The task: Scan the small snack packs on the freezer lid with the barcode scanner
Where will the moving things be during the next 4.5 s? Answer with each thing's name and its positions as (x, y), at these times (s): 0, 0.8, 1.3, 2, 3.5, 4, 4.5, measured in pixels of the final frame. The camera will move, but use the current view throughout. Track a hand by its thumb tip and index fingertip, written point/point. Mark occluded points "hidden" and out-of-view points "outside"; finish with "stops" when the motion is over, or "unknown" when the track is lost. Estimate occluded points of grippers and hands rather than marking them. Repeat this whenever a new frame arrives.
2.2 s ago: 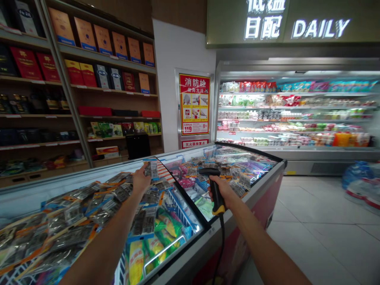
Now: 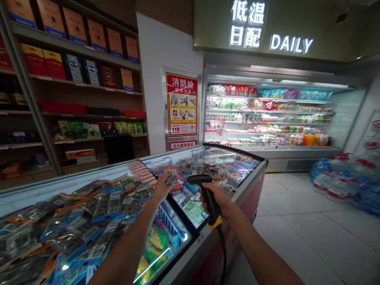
black and yellow barcode scanner: (208, 199) (201, 195) (207, 192) (224, 193) (205, 199) (206, 198) (208, 196)
small clear snack pack: (172, 180) (133, 179) (123, 185) hidden hidden hidden hidden
small blue-edged snack pack: hidden hidden hidden (194, 180) (166, 174) (171, 173) (173, 174)
left hand: (171, 185)/(170, 174) (132, 185)/(131, 173) (121, 181)/(117, 172) (192, 184)/(192, 179) (166, 183)/(165, 171) (169, 183)/(168, 170) (170, 182)/(170, 170)
right hand: (203, 184)/(201, 192) (197, 181)/(196, 188) (202, 180)/(202, 187) (220, 181)/(219, 187) (200, 183)/(198, 192) (202, 182)/(199, 191) (205, 180)/(203, 188)

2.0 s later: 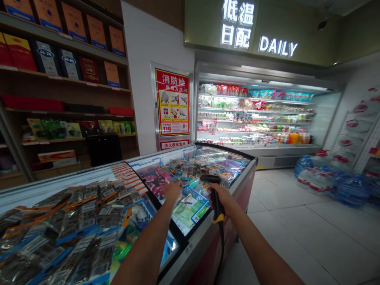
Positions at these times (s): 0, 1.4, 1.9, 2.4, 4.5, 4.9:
black and yellow barcode scanner: (214, 196) (193, 205) (194, 204) (197, 202) (204, 209) (198, 213)
small blue-edged snack pack: (183, 183) (153, 178) (158, 177) (160, 178) hidden hidden
left hand: (181, 187)/(181, 182) (153, 188)/(152, 175) (156, 188)/(155, 174) (156, 187)/(157, 174) (159, 175)/(162, 169) (153, 172)/(157, 166)
right hand: (210, 184)/(209, 190) (188, 188)/(186, 198) (191, 187)/(187, 197) (193, 185)/(191, 194) (196, 196)/(196, 202) (190, 201)/(188, 206)

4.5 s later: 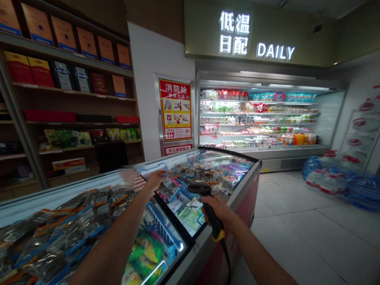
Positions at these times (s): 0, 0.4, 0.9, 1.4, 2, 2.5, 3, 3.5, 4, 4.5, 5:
black and yellow barcode scanner: (209, 209) (204, 213) (203, 203) (222, 194) (246, 197) (227, 205) (207, 208) (209, 199) (218, 195) (233, 193) (228, 196)
small blue-edged snack pack: (169, 188) (164, 187) (135, 193) (94, 208) hidden hidden hidden hidden hidden hidden hidden
small orange-edged snack pack: hidden hidden hidden hidden (219, 193) (194, 189) (171, 180) (141, 190) (125, 190) hidden hidden
left hand: (166, 179)/(168, 173) (160, 176)/(163, 170) (132, 180)/(137, 175) unknown
right hand: (201, 197)/(202, 203) (196, 202)/(195, 207) (196, 191)/(195, 196) (217, 182)/(216, 189) (241, 186)/(240, 191) (222, 191)/(220, 198) (202, 193)/(199, 201) (204, 187)/(203, 193) (213, 183)/(212, 189) (229, 182)/(228, 188) (224, 185)/(223, 191)

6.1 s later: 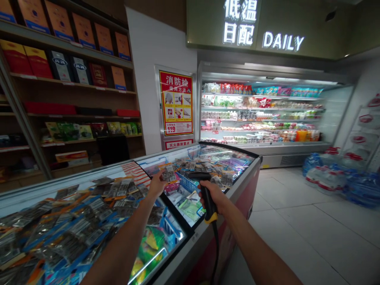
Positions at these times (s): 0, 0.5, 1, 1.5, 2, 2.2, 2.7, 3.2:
black and yellow barcode scanner: (205, 195) (214, 189) (231, 189) (229, 190) (211, 194) (209, 194) (219, 184) (223, 186)
small orange-edged snack pack: (168, 174) (137, 186) (149, 187) (149, 187) (149, 187) (149, 187) (149, 187) hidden
small orange-edged snack pack: hidden hidden hidden (204, 175) (180, 171) (175, 169) (129, 178) (138, 183)
left hand: (165, 182)/(165, 171) (130, 185)/(131, 178) (186, 177)/(186, 170) (202, 180)/(203, 174) (181, 177)/(178, 170) (175, 176)/(173, 169) (129, 178)/(128, 173) (164, 168)/(161, 160)
right hand: (201, 181)/(200, 188) (209, 177)/(208, 184) (228, 177)/(226, 182) (225, 178)/(223, 184) (208, 180)/(205, 187) (205, 179)/(203, 186) (214, 173)/(214, 179) (219, 175)/(218, 180)

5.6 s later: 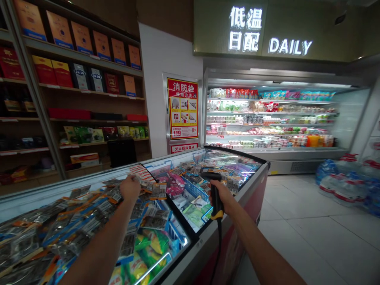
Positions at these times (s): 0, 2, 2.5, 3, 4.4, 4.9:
black and yellow barcode scanner: (214, 193) (213, 206) (216, 198) (230, 193) (219, 204) (213, 200)
small clear snack pack: hidden (176, 174) (160, 173) hidden hidden hidden
small orange-edged snack pack: hidden hidden hidden hidden (182, 177) (160, 179)
right hand: (211, 181)/(209, 187) (208, 190)/(205, 198) (211, 185)/(209, 191) (226, 181)/(225, 187) (213, 188)/(210, 195) (209, 186)/(206, 192)

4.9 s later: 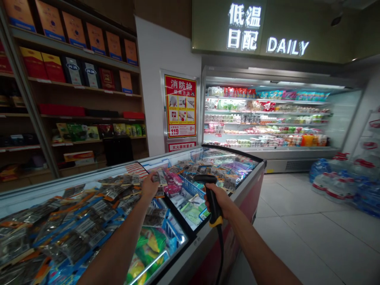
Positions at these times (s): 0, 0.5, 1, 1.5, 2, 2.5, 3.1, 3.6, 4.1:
black and yellow barcode scanner: (211, 198) (217, 194) (238, 191) (239, 193) (219, 202) (215, 204) (215, 207) (216, 204) (222, 202)
small orange-edged snack pack: (157, 177) (132, 184) hidden hidden hidden hidden hidden hidden hidden
small orange-edged snack pack: hidden hidden hidden (207, 182) (182, 179) (178, 179) (176, 181) (175, 183) (161, 190)
left hand: (157, 183)/(157, 173) (131, 180)/(127, 176) (199, 179)/(198, 173) (205, 185)/(205, 178) (179, 169)/(181, 163) (176, 167)/(177, 162) (174, 165)/(176, 161) (175, 169)/(179, 168) (191, 196)/(187, 185)
right hand: (206, 184)/(204, 190) (213, 181)/(211, 188) (235, 180)/(233, 185) (236, 181)/(234, 187) (212, 191)/(213, 198) (208, 193)/(206, 198) (207, 195)/(205, 201) (210, 191)/(208, 197) (217, 189)/(215, 195)

